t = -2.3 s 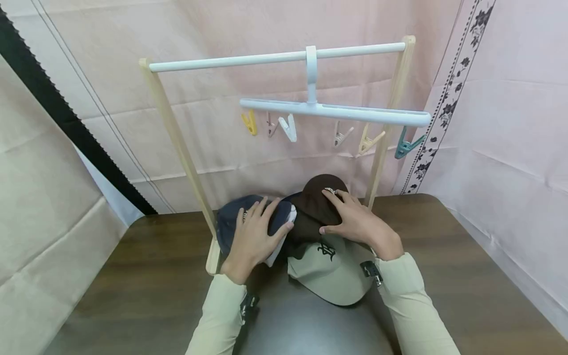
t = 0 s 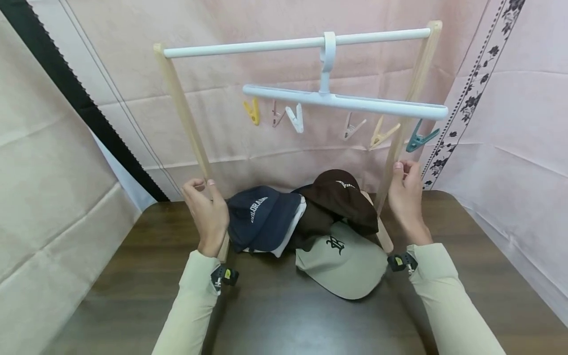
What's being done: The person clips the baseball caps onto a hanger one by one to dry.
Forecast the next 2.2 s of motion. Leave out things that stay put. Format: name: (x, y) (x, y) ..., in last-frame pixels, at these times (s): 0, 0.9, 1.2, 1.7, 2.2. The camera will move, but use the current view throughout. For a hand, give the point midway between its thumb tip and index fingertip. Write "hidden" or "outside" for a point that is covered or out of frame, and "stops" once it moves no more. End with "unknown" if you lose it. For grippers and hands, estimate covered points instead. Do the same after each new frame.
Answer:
wooden drying rack with white rail: (191, 133) (190, 131) (187, 134) (178, 138) (174, 142)
left hand: (206, 179) (210, 177) (207, 180) (199, 187) (197, 193)
right hand: (396, 162) (387, 165) (388, 166) (390, 173) (388, 178)

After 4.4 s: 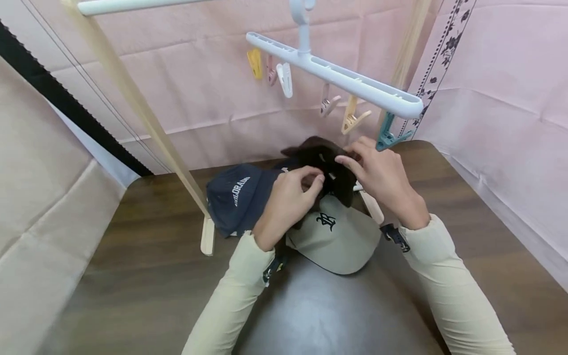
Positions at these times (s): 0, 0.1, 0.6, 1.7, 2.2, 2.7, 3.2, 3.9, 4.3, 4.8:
pale blue hanger with colored clips: (318, 67) (318, 67) (318, 67) (318, 67) (318, 67) (318, 67) (297, 75) (291, 78) (284, 84) (285, 82)
brown Colorado cap: (325, 166) (327, 164) (345, 180) (325, 196) (327, 193) (328, 190) (328, 186) (328, 182) (325, 181) (329, 190)
left hand: (322, 174) (333, 173) (339, 153) (309, 136) (326, 101) (340, 88) (308, 98) (306, 98) (299, 96) (301, 98)
right hand: (340, 158) (343, 156) (342, 144) (314, 141) (323, 139) (325, 135) unknown

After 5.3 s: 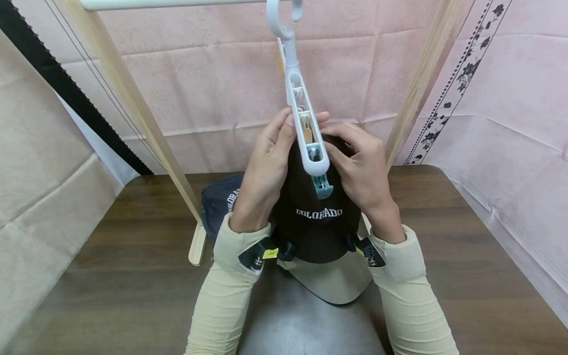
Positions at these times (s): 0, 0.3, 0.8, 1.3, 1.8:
pale blue hanger with colored clips: (298, 96) (298, 91) (303, 91) (316, 88) (322, 84)
brown Colorado cap: (318, 204) (317, 203) (318, 198) (323, 194) (328, 192)
left hand: (305, 111) (306, 110) (299, 112) (288, 79) (289, 75)
right hand: (315, 139) (319, 135) (323, 140) (334, 138) (337, 131)

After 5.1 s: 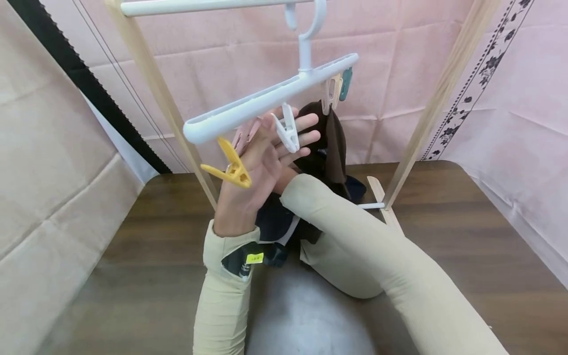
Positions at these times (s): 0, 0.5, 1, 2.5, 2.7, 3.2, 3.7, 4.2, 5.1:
pale blue hanger with colored clips: (288, 89) (285, 82) (281, 81) (289, 81) (290, 82) (289, 85) (289, 88) (296, 89) (300, 93)
navy Colorado cap: (273, 217) (276, 214) (277, 213) (307, 232) (308, 234) (313, 241) (317, 230) (324, 208) (333, 198)
left hand: (286, 113) (266, 104) (259, 104) (268, 107) (269, 107) (276, 114) (280, 115) (292, 112) (301, 114)

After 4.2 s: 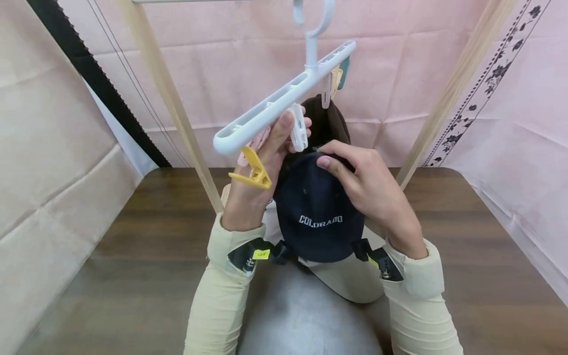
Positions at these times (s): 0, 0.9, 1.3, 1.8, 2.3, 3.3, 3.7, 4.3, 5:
pale blue hanger with colored clips: (298, 88) (302, 92) (305, 94) (311, 93) (311, 95) (290, 83) (289, 83) (303, 79) (319, 79)
brown Colorado cap: (327, 124) (327, 124) (327, 124) (327, 124) (327, 124) (328, 142) (328, 139) (331, 147) (333, 138)
navy Colorado cap: (318, 209) (320, 201) (319, 201) (325, 198) (325, 196) (296, 200) (295, 196) (286, 180) (321, 128)
left hand: (294, 111) (302, 114) (307, 116) (313, 121) (305, 140) (268, 133) (266, 129) (251, 119) (333, 139)
right hand: (313, 163) (314, 154) (318, 147) (313, 146) (315, 146) (345, 134) (343, 138) (348, 155) (334, 163)

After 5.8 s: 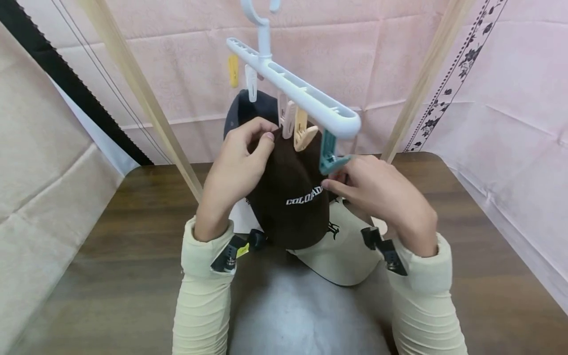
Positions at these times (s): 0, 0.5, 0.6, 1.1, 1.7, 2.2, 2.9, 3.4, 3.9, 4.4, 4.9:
pale blue hanger with colored clips: (279, 77) (262, 82) (257, 84) (251, 84) (255, 88) (256, 88) (246, 86) stops
brown Colorado cap: (291, 189) (275, 194) (270, 193) (262, 189) (271, 184) stops
beige cap with black letter logo: (337, 247) (337, 247) (337, 247) (341, 248) (334, 246) (335, 247) (346, 251) (351, 255) (336, 249) (328, 238) hidden
left hand: (274, 135) (255, 133) (253, 132) (244, 129) (235, 128) (253, 131) (257, 131) (260, 125) (259, 125) (252, 132) (248, 133)
right hand: (325, 185) (333, 207) (329, 209) (321, 219) (307, 213) (309, 213) (319, 212) (332, 215) (329, 213) (331, 187) (323, 201)

